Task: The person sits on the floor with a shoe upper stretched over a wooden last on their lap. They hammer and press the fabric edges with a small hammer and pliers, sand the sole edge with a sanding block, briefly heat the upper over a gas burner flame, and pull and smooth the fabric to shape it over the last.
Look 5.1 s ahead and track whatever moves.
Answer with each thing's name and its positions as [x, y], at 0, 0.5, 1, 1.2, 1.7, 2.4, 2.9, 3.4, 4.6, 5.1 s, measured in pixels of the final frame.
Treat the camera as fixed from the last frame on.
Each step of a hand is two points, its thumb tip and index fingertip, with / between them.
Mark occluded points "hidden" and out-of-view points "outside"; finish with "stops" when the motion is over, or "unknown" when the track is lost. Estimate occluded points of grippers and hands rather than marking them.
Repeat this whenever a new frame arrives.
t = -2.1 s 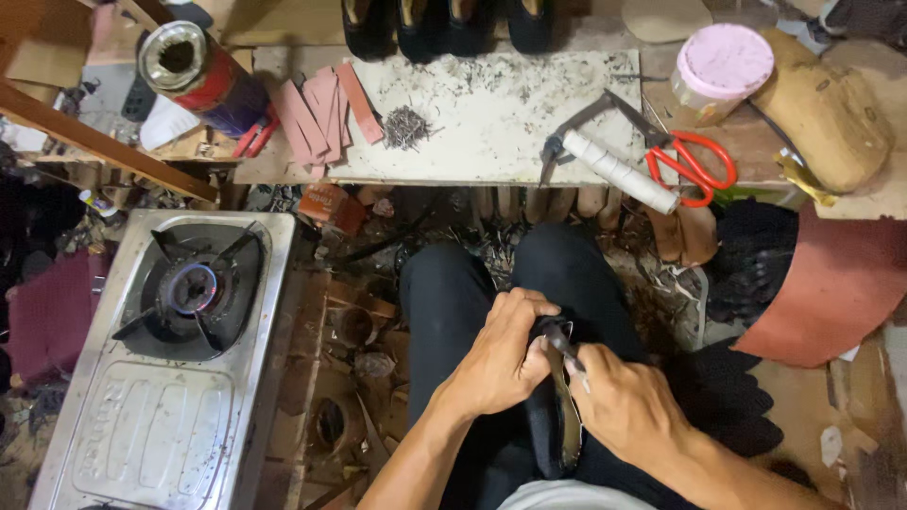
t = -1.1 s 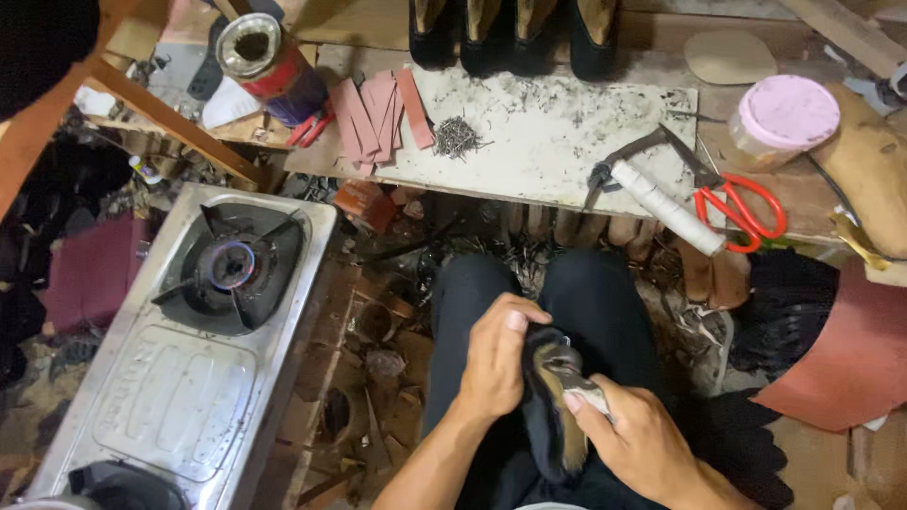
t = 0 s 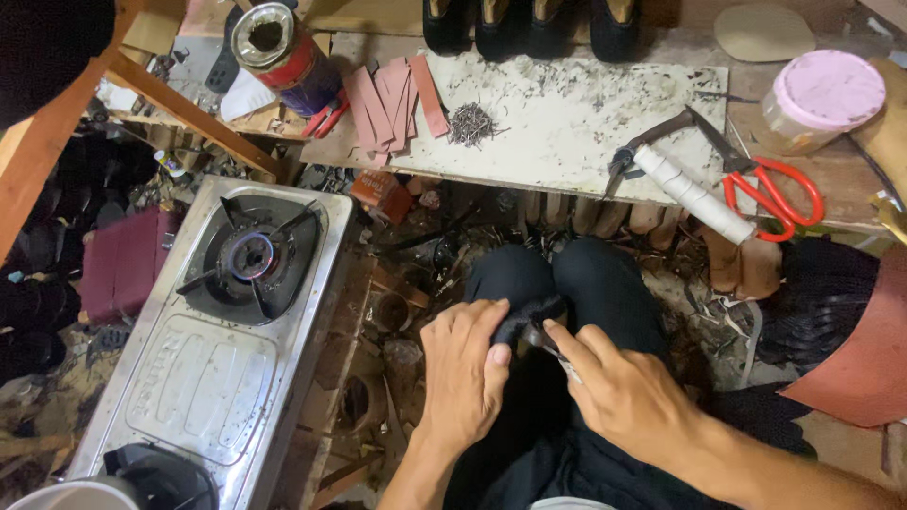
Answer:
black shoe upper on wooden last: [524, 340] [532, 347] [527, 360] [520, 364] [540, 329] [551, 281] [541, 285] [532, 293] [516, 309] [519, 305]
pincer pliers with white-wrapped handles: [558, 358] [544, 380] [539, 402] [531, 408] [617, 461] [618, 426] stops
hammer with white-wrapped handle: [677, 181] [677, 181] [677, 181] [677, 181] [677, 181] [649, 160] [665, 218] [602, 414] [611, 398] [558, 372]
left hand: [504, 346]/[502, 305] [516, 360]/[520, 332] [510, 383]/[515, 356] [492, 404]/[504, 374] [484, 379]/[468, 314] [507, 318]/[500, 277] [493, 324]/[474, 274] [483, 332]/[460, 281] [461, 348]/[436, 296] [468, 344]/[445, 292]
right hand: [569, 378]/[550, 318] [561, 408]/[551, 354] [553, 437]/[542, 381] [552, 452]/[531, 393] [624, 487]/[599, 438] [636, 193]/[642, 158] [602, 230]/[616, 201] [535, 384]/[508, 359] [504, 402]/[498, 365] [523, 383]/[522, 371]

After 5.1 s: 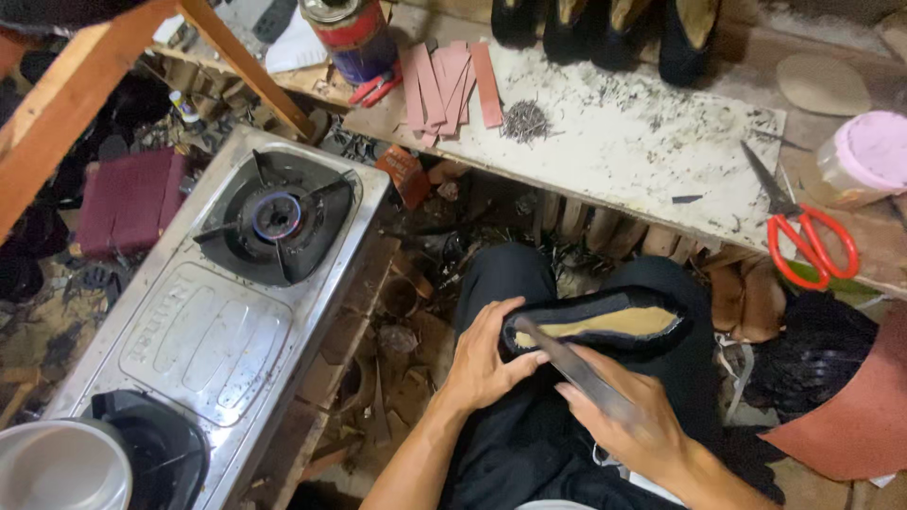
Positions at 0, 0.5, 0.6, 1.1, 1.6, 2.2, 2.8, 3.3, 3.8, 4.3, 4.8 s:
black shoe upper on wooden last: [595, 323] [612, 316] [616, 316] [630, 315] [631, 306] [613, 303] [613, 303] [613, 303] [604, 290] [605, 294] [663, 404]
hammer with white-wrapped handle: [602, 394] [862, 466] [795, 420] [725, 356] [809, 363] [714, 373] [712, 368] [723, 359] [663, 393] [657, 327] [720, 181]
left hand: [546, 359]/[521, 298] [578, 317]/[590, 276] [579, 319]/[592, 277] [600, 323]/[614, 275] [609, 337]/[615, 269] [868, 500]/[891, 413] unknown
right hand: [598, 410]/[596, 396] [832, 445]/[793, 410] [726, 379]/[711, 380] [736, 350]/[738, 352] [815, 363]/[808, 345] [707, 381]/[712, 373] [689, 367]/[695, 352] [703, 365]/[714, 346] [617, 367]/[616, 337] [654, 339]/[661, 327] [742, 202]/[753, 158]

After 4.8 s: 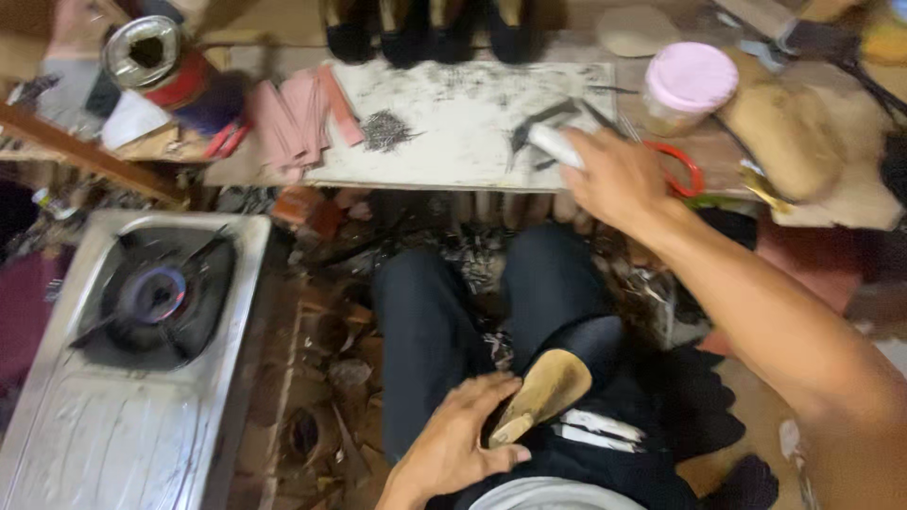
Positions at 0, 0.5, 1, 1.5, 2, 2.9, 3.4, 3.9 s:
black shoe upper on wooden last: [553, 382] [595, 362] [597, 341] stops
black ruffled strap with metal ornament: hidden hidden hidden [902, 130] [786, 141] [578, 321] [609, 285] [599, 295]
left hand: [521, 453]/[513, 372] [616, 443]/[571, 355] [509, 370]/[501, 342] [515, 351]/[514, 330] [536, 325]/[542, 305] [557, 313]/[560, 309] [574, 279]/[574, 286] [570, 287]/[563, 294]
right hand: [556, 165]/[552, 120] [572, 184]/[574, 151] [880, 126]/[891, 121] [894, 87]/[906, 103] [792, 154]/[788, 168] [609, 343]/[602, 345] [660, 287]/[650, 289] [641, 291]/[639, 298]

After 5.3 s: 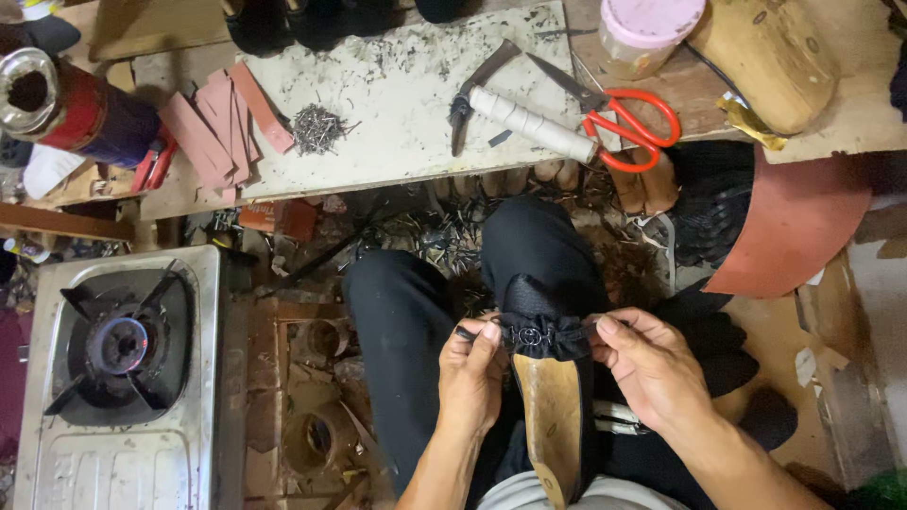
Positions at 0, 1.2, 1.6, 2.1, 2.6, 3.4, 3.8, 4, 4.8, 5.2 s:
black shoe upper on wooden last: [546, 385] [530, 431] [534, 485] [586, 413] [604, 445] [584, 403] [509, 301] [495, 284] [467, 272] [458, 265]
hammer with white-wrapped handle: [514, 118] [514, 118] [514, 118] [514, 118] [514, 118] [514, 118] [504, 107] [509, 104] [557, 180] [479, 108]
black ruffled strap with metal ornament: [539, 336] [505, 429] [481, 432] [590, 380] [592, 435] [569, 401] [542, 279] [530, 262] [510, 257] [497, 250]
left hand: [491, 326]/[494, 330] [470, 374]/[476, 378] [481, 416]/[490, 418] [542, 375]/[534, 379] [592, 425]/[581, 412] [564, 469]/[545, 355] [514, 362]/[477, 264] [484, 340]/[461, 248] [463, 313]/[446, 226] [452, 309]/[430, 222]
right hand: [610, 320]/[599, 317] [566, 438]/[558, 413] [566, 483]/[507, 391] [611, 354]/[596, 312] [669, 387]/[633, 385] [615, 335]/[579, 331] [471, 140]/[477, 91] [485, 130]/[488, 80] [524, 231]/[540, 186] [463, 158]/[453, 108]

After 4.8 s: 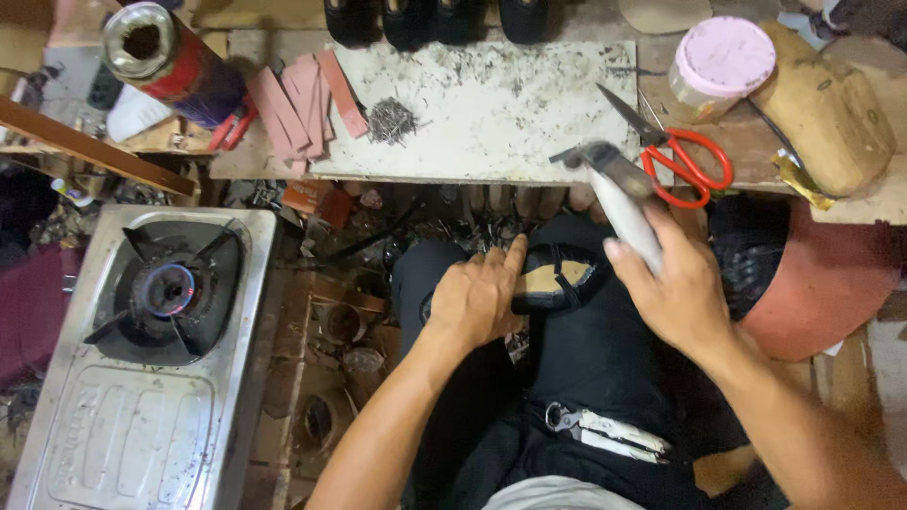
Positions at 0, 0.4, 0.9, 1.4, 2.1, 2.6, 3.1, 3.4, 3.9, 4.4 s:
black shoe upper on wooden last: [522, 283] [515, 276] [519, 281] [510, 302] [511, 284] [520, 280] [507, 276] stops
pincer pliers with white-wrapped handles: [607, 431] [607, 431] [578, 435] [584, 350] [587, 309] [566, 198] [435, 70] [464, 81] [491, 92] [491, 92]
hammer with white-wrapped handle: [621, 210] [558, 130] stops
black ruffled strap with metal ornament: [564, 276] [553, 268] [557, 274] [557, 292] [553, 270] [565, 265] [549, 256] [549, 258] stops
pink rectangular strip: [342, 93] [342, 93] [342, 93] [342, 93] [342, 93] [342, 93] [342, 93] [342, 93] [342, 93] [344, 66]
left hand: [518, 322]/[517, 234] [509, 316]/[503, 227] [510, 311]/[510, 226] [504, 318]/[514, 260] [502, 313]/[497, 231] [508, 305]/[507, 223] [475, 269]/[486, 218] [485, 280]/[486, 224] [345, 106]/[333, 95] [350, 43]/[340, 65]
right hand: [608, 248]/[630, 207] [559, 169]/[561, 120] [587, 460]/[572, 405] [601, 367]/[579, 343] [575, 324]/[568, 322] [539, 209]/[537, 186] [385, 75]/[384, 42] [400, 91]/[410, 46] [528, 358]/[512, 337] [533, 345]/[523, 326]

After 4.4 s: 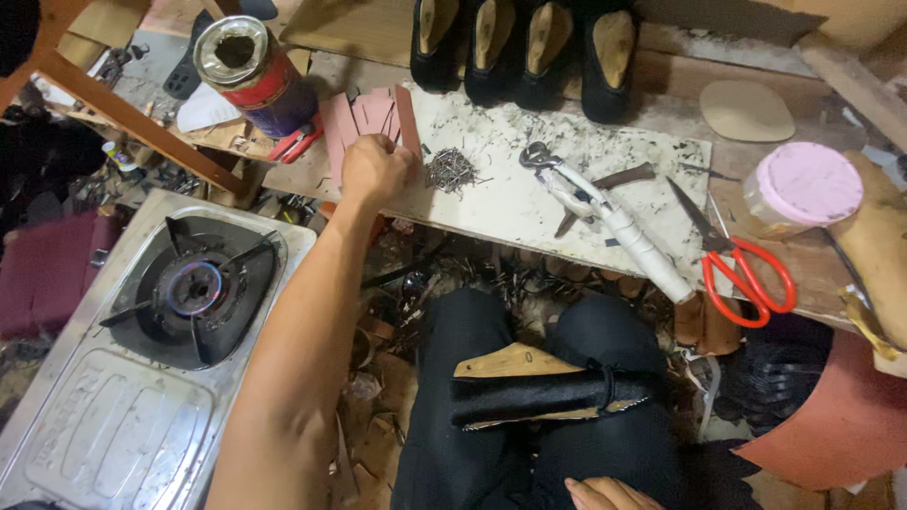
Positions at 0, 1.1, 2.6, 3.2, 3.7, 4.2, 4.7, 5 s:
black shoe upper on wooden last: [556, 387] [556, 387] [536, 388] [535, 374] [533, 378] [525, 372] [530, 364] [529, 360]
hammer with white-wrapped handle: [628, 231] [628, 231] [628, 231] [628, 231] [628, 231] [628, 231] [615, 236] [627, 295]
black ruffled strap with metal ornament: [607, 387] [607, 387] [593, 383] [591, 359] [591, 363] [582, 356] [587, 387] [587, 383]
pink rectangular strip: [407, 125] [137, 302] [579, 413] [557, 386] [534, 384] [529, 373] [540, 361] [540, 359]
left hand: [427, 124]/[410, 140] [49, 320]/[39, 322] [441, 442]/[433, 398] [462, 411]/[448, 365] [465, 400]/[456, 373] [460, 391]/[454, 368] [465, 381]/[457, 360] [462, 372]/[456, 352]
right hand: [555, 479]/[548, 454] [555, 484]/[549, 468] [606, 442]/[593, 440] [581, 408]/[569, 406] [596, 391]/[594, 388] [589, 371]/[606, 374] [589, 268]/[603, 225] [603, 355]/[626, 303]

